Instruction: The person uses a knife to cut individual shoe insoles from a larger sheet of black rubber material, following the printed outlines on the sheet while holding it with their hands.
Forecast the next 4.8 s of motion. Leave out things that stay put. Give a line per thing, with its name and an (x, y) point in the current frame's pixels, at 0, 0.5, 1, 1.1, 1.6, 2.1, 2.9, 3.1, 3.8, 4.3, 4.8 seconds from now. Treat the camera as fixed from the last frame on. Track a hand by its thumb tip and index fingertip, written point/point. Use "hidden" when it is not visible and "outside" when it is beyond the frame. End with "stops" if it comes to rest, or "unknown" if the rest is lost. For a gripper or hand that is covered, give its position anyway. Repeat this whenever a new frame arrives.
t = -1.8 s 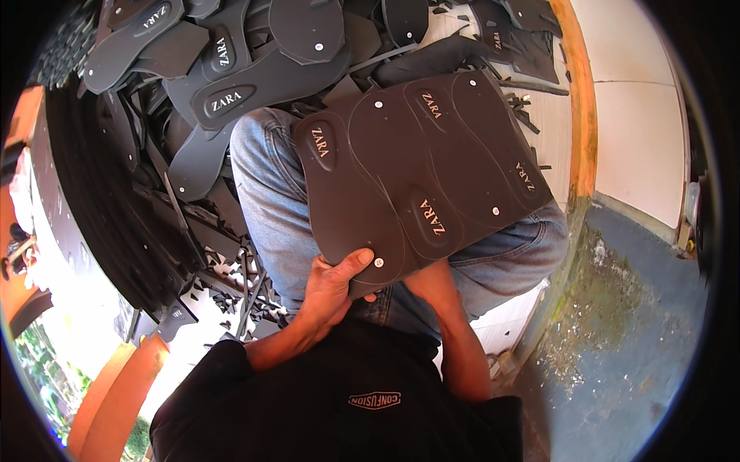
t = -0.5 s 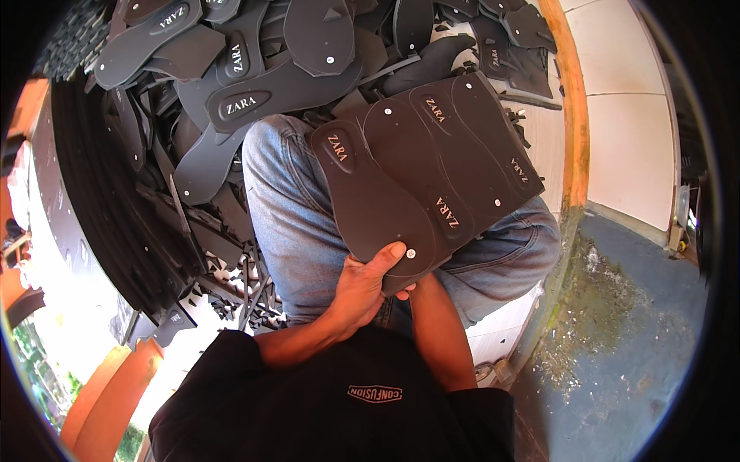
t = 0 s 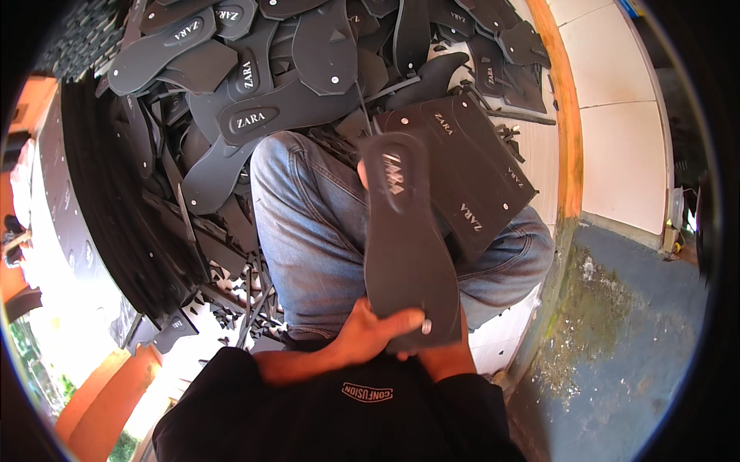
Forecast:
knife: (367, 115) (491, 197) (418, 274) (420, 278) (418, 233) (520, 206) (443, 248) (462, 221) (418, 278) (418, 218) (460, 279)
black ZARA insole: (407, 248) (334, 232) (353, 294) (359, 297) (382, 303) (380, 186) (375, 219) (368, 226) (353, 289) (357, 296) (383, 194)
left hand: (413, 303)/(415, 302) (208, 218)/(255, 210) (356, 226)/(362, 227) (365, 229)/(370, 232) (403, 252)/(402, 245) (408, 230)/(416, 216) (407, 258)/(405, 245) (394, 272)/(391, 258) (368, 208)/(366, 222) (369, 218)/(361, 225) (417, 237)/(417, 220)
right hand: (366, 166)/(369, 162) (436, 220)/(432, 216) (410, 280)/(425, 288) (412, 280)/(427, 292) (407, 235)/(421, 240) (481, 203)/(472, 211) (437, 264)/(445, 272) (431, 246)/(428, 258) (406, 278)/(419, 292) (406, 226)/(410, 224) (448, 274)/(455, 293)

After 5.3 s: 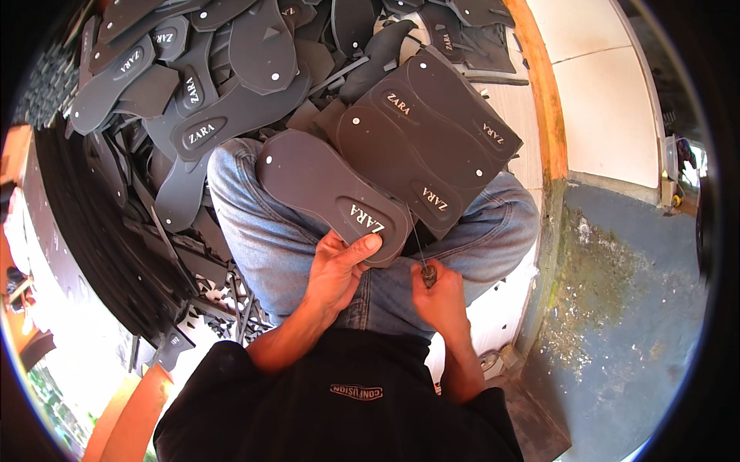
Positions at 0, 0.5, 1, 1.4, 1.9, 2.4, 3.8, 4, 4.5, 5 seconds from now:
black rubber sheet with printed insole outlines: (429, 139) (429, 139) (432, 137) (373, 185) (377, 189) (365, 189) (359, 178) stops
knife: (423, 259) (442, 208) (476, 252) (419, 288) (418, 297) (416, 297) hidden hidden hidden hidden
black ZARA insole: (331, 194) (230, 97) (158, 132) (112, 162) stops
left hand: (375, 236)/(376, 222) (273, 161)/(271, 141) (424, 193)/(422, 195) (327, 224)/(337, 221) (340, 229)/(346, 227) (335, 235)/(341, 234) (343, 223)/(350, 223) (345, 220)/(353, 220) (340, 217)/(348, 220) (336, 221)/(349, 223)
right hand: (416, 267)/(424, 279) (420, 229)/(424, 239) (447, 259)/(451, 261) (409, 309)/(408, 303) (416, 315)/(413, 311) (411, 300)/(407, 301) (347, 247)/(351, 226) (342, 239)/(348, 220) (336, 213)/(344, 196) (343, 175)/(354, 165)

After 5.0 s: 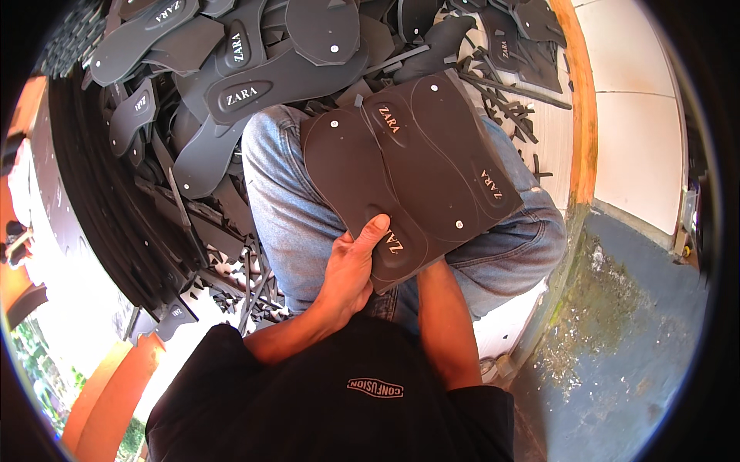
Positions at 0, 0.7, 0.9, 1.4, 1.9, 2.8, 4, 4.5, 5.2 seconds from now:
black rubber sheet with printed insole outlines: (410, 176) (431, 153) stops
knife: hidden (381, 174) (398, 217) (417, 250) (563, 183) (451, 236) (426, 224) (491, 255) (443, 244)
black ZARA insole: hidden (315, 235) (333, 272) (355, 291) (409, 188) (376, 197) (363, 289) (398, 174) (373, 193)
left hand: (383, 214)/(390, 217) (308, 280)/(318, 267) (319, 194)/(325, 196) (378, 224)/(372, 230) (375, 188)/(390, 197) (413, 239)/(414, 235) (391, 221)/(393, 222) (429, 223)/(429, 198) (410, 245)/(411, 230)
right hand: (388, 166)/(399, 156) (337, 195)/(333, 203) (361, 248)/(363, 254) (403, 243)/(417, 254) (505, 180)/(493, 198) (444, 237)/(451, 246) (414, 228)/(424, 234) (472, 256)/(476, 276) (437, 255)/(443, 260)

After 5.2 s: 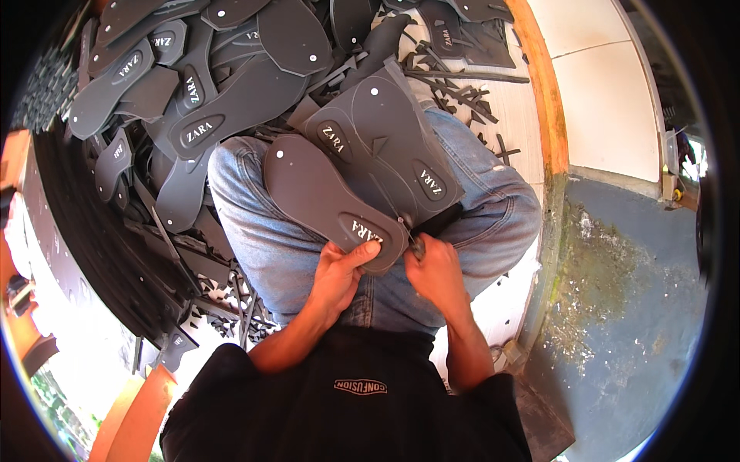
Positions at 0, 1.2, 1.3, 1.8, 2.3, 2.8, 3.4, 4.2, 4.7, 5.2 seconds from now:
black rubber sheet with printed insole outlines: (387, 144) (347, 128) (337, 135) (371, 180) (368, 188) (380, 192) (371, 192) (362, 172) (352, 170) (348, 172)
knife: (413, 240) (493, 229) (499, 233) (451, 277) (435, 284) (438, 287) (430, 286) (421, 277) (410, 267) (401, 257)
black ZARA insole: (333, 202) (73, 84) stops
left hand: (374, 245)/(374, 231) (337, 221)/(347, 206) (332, 227)/(343, 210) (366, 232)/(368, 234) (363, 235)/(368, 238) (366, 241)/(370, 245) (361, 244)/(365, 249) (352, 215)/(356, 219) (348, 224)/(354, 226) (343, 229)/(348, 232)
right hand: (409, 252)/(417, 256) (456, 229)/(443, 227) (468, 231)/(455, 230) (433, 294)/(435, 289) (430, 306)/(427, 302) (426, 308)/(423, 304) (421, 306)/(420, 304) (417, 291)/(416, 288) (404, 280)/(407, 282) (392, 261)/(398, 262)

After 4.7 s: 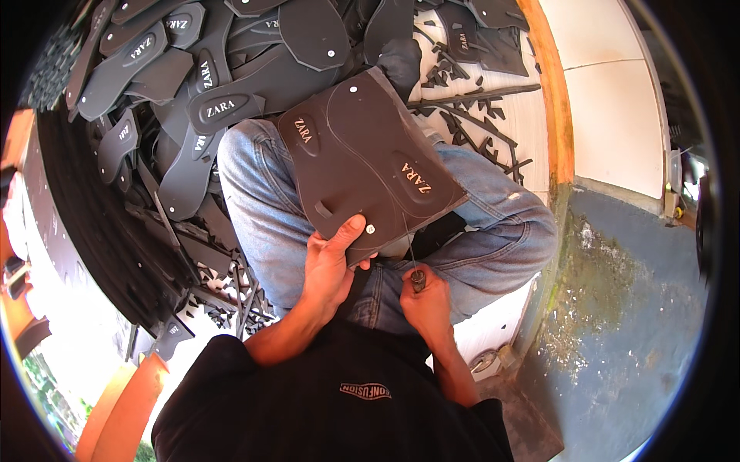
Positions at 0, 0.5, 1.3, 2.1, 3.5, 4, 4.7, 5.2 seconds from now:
black rubber sheet with printed insole outlines: (368, 164) (363, 163) (347, 159) (345, 160) (358, 170) (366, 170) (385, 163) (399, 157)
knife: (415, 266) (407, 254) hidden hidden hidden hidden (398, 112) (404, 228)
black ZARA insole: hidden hidden hidden hidden hidden hidden (300, 241) (268, 201)
left hand: (360, 217)/(365, 220) (355, 222)/(358, 226) (350, 226)/(354, 229) (347, 223)/(354, 225) (374, 228)/(384, 234) (384, 230)/(395, 237) (276, 319)/(290, 286) (174, 180)/(189, 163)
right hand: (409, 278)/(411, 280) (398, 259)/(404, 260) (384, 235)/(386, 219) (379, 218)/(380, 193) (357, 188)/(368, 167) (353, 182)/(366, 164) (368, 140)/(365, 157) (376, 254)/(386, 264)

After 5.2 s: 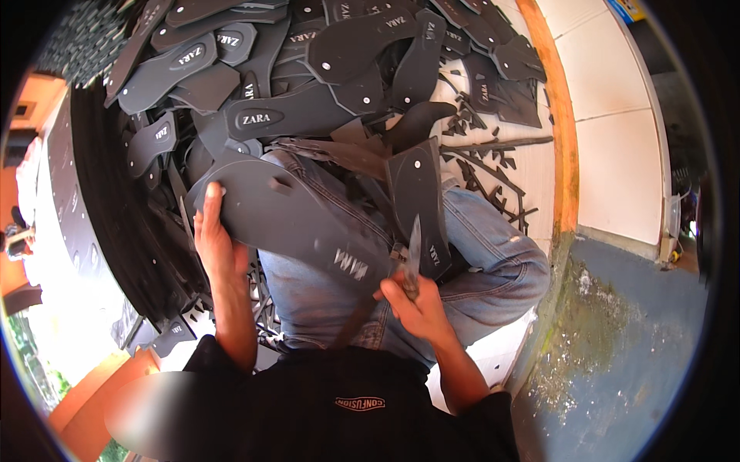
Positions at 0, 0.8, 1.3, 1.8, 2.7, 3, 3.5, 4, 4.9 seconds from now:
knife: (413, 263) (413, 268) (502, 199) (470, 288) (462, 251) (429, 289) (415, 284) (485, 250) (409, 263)
black ZARA insole: (295, 225) (356, 309) (360, 242) (392, 211) (362, 227) (331, 282) (348, 304) (344, 119) (319, 226)
left hand: (210, 192)/(224, 179) (369, 248)/(373, 247) (362, 203)/(376, 200) (427, 241)/(430, 241) (367, 244)/(371, 239) (335, 205)/(338, 211) (376, 238)/(371, 244) (289, 187)/(292, 178) (369, 263)/(369, 248)
right hand: (386, 284)/(393, 295) (402, 267)/(411, 272) (458, 201)/(450, 211) (458, 281)/(465, 303) (427, 273)/(434, 291) (408, 292)/(419, 307) (403, 282)/(414, 291) (456, 253)/(455, 275) (403, 269)/(414, 268)

